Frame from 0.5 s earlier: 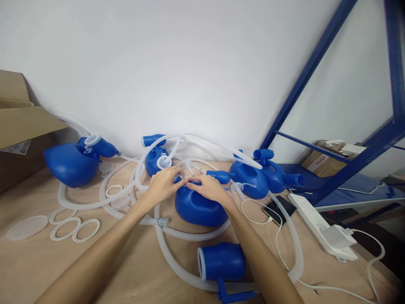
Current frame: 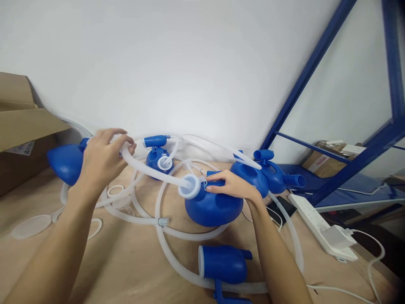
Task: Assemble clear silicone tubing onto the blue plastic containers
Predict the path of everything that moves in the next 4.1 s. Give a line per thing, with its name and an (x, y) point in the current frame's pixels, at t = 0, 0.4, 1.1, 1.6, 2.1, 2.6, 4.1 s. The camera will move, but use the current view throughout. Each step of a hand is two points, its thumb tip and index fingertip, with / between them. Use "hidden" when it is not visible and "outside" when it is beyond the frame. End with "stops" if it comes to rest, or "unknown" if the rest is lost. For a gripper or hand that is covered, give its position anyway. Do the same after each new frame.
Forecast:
blue plastic jug: (214, 205) (203, 202) stops
clear corrugated tube: (130, 158) hidden (182, 200) (218, 189) (320, 168) (273, 237) (181, 207)
left hand: (134, 146)/(136, 146) (138, 147)/(135, 131) (184, 188)/(197, 191) (176, 188)/(180, 176) (174, 183)/(177, 171) (179, 167)/(164, 140) (180, 174)/(185, 161)
right hand: (203, 188)/(197, 182) (193, 191)/(187, 180) (187, 183)/(185, 158) (211, 163)/(210, 153) (289, 170)/(306, 195) (278, 268)/(308, 260) (215, 151)/(213, 152)

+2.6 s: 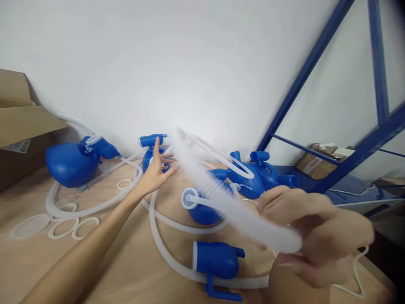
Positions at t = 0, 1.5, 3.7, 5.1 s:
clear corrugated tube: (266, 232) (180, 204) (103, 224) (107, 239)
blue funnel cup with handle: (216, 259) (216, 259) (211, 251) (197, 152)
left hand: (178, 166)/(163, 140) (179, 174)/(184, 161) (148, 159)/(147, 152) (155, 162)/(161, 158)
right hand: (269, 258)/(296, 251) (212, 152)/(211, 152) (231, 277)/(201, 234) (201, 158)/(214, 134)

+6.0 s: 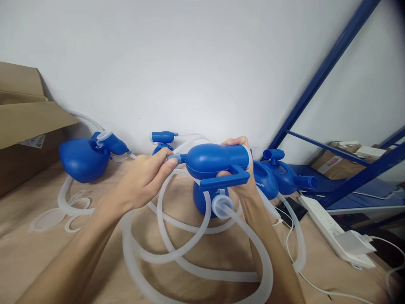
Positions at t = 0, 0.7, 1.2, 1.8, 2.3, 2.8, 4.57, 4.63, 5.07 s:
clear corrugated tube: (128, 241) (143, 230) (136, 234) (132, 234) (137, 241) (140, 243) (159, 239) (158, 240) (148, 242)
blue funnel cup with handle: hidden (215, 163) (224, 146) (215, 150) (210, 154) (211, 157) (218, 157) (214, 160) (195, 169)
clear lid with strap: hidden hidden hidden hidden hidden hidden hidden (133, 158) (188, 171)
left hand: (175, 159)/(170, 169) (182, 151)/(175, 173) (179, 146)/(185, 149) (180, 145)/(181, 160) (181, 149)/(181, 164) (184, 147)/(185, 165) unknown

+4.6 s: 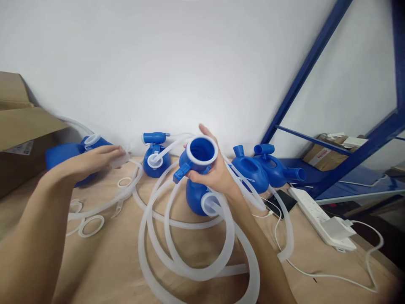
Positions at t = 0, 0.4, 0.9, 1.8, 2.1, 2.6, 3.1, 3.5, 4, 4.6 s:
clear corrugated tube: (142, 236) (133, 239) (130, 240) (123, 244) (121, 241) (122, 246) (113, 248) (142, 234) (141, 233) (138, 234)
blue funnel cup with handle: (197, 157) (180, 167) (175, 179) (152, 152) (163, 161) (177, 172) (169, 165) (172, 165) (173, 168) (169, 178)
clear lid with strap: (120, 160) (170, 169) (171, 177) (121, 135) (135, 140) (144, 166) (147, 145) (151, 149) (151, 160) (167, 166)
left hand: (131, 146)/(129, 155) (159, 143)/(163, 159) (176, 155)/(182, 132) (158, 149)/(161, 137) (138, 135)/(152, 134) (149, 162)/(164, 134) (148, 131)/(156, 136) (153, 133)/(162, 138) (162, 162)/(165, 117) (167, 161)/(178, 168)
right hand: (184, 173)/(197, 127) (170, 177)/(169, 140) (164, 191)/(166, 145) (162, 195)/(172, 139) (169, 195)/(175, 146) (208, 155)/(180, 157) (184, 169)/(167, 147) (164, 184)/(167, 147) (175, 190)/(168, 155) (176, 179)/(165, 160)

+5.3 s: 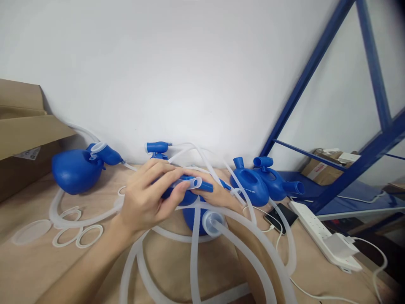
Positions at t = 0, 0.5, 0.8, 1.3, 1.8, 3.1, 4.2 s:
clear corrugated tube: (158, 215) (159, 221) (161, 220) (158, 223) (160, 223) (155, 222) (156, 232)
blue funnel cup with handle: (182, 193) (182, 195) (182, 196) (182, 198) (187, 198) (174, 165) (205, 168)
clear lid with strap: (193, 182) (187, 174) (186, 175) (185, 175) hidden (167, 147) (216, 160)
left hand: (184, 181)/(191, 179) (181, 172)/(177, 181) (183, 174)/(173, 187) (183, 178)/(179, 187) (186, 180)/(196, 181) (176, 159)/(162, 137) (193, 178)/(194, 176)
right hand: (185, 188)/(171, 168) (190, 182)/(179, 162) (182, 185)/(174, 165) (185, 186)/(179, 164) (190, 186)/(190, 170) (191, 170)/(189, 165) unknown

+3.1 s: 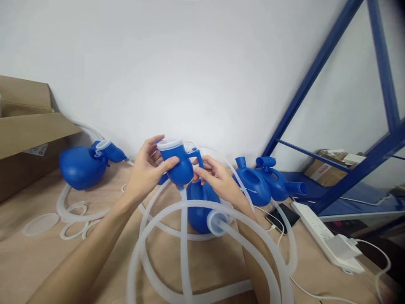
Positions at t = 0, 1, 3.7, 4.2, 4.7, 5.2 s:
blue plastic jug: (204, 209) (201, 207) (125, 166) (121, 168) (120, 170) (115, 170)
clear corrugated tube: (158, 217) (164, 226) (51, 190) (33, 193) (23, 192) (25, 190)
blue funnel cup with handle: (177, 163) (206, 167) (125, 144) stops
clear lid with strap: (170, 144) (218, 159) (135, 151) stops
white plastic ring: (94, 231) (94, 231) (94, 231) (94, 231) (98, 260) (102, 285)
white plastic ring: (74, 230) (74, 230) (74, 230) (74, 230) (89, 240) (86, 265)
left hand: (179, 157)/(165, 135) (195, 176)/(195, 174) (114, 189)/(112, 183) unknown

